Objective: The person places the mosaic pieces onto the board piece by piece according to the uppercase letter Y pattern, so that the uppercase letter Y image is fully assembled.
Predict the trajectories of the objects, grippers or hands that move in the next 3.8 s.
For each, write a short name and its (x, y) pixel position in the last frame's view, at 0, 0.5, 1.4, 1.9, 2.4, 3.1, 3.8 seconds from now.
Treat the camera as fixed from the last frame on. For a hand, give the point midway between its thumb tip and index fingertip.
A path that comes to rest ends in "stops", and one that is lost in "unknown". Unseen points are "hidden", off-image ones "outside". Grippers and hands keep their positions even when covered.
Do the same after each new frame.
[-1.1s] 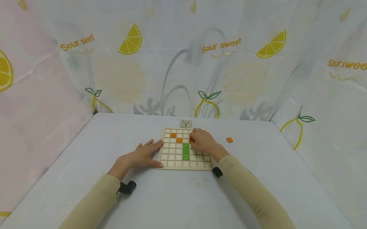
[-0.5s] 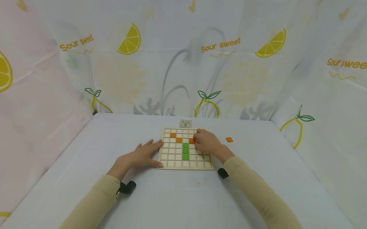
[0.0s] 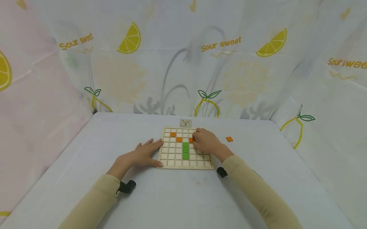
right hand: (190, 141) (190, 140) (197, 139) (205, 139) (214, 139) (223, 139) (227, 142)

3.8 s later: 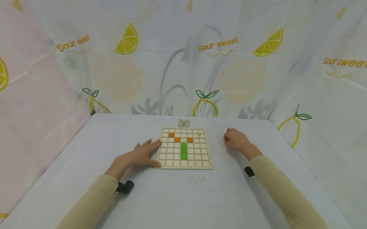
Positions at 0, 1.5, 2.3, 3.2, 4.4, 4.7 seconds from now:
orange square mosaic tile: (226, 139) (222, 138) (213, 136) (205, 134) (197, 135) (197, 134)
right hand: (225, 141) (220, 140) (210, 138) (202, 136) (194, 136) (193, 136)

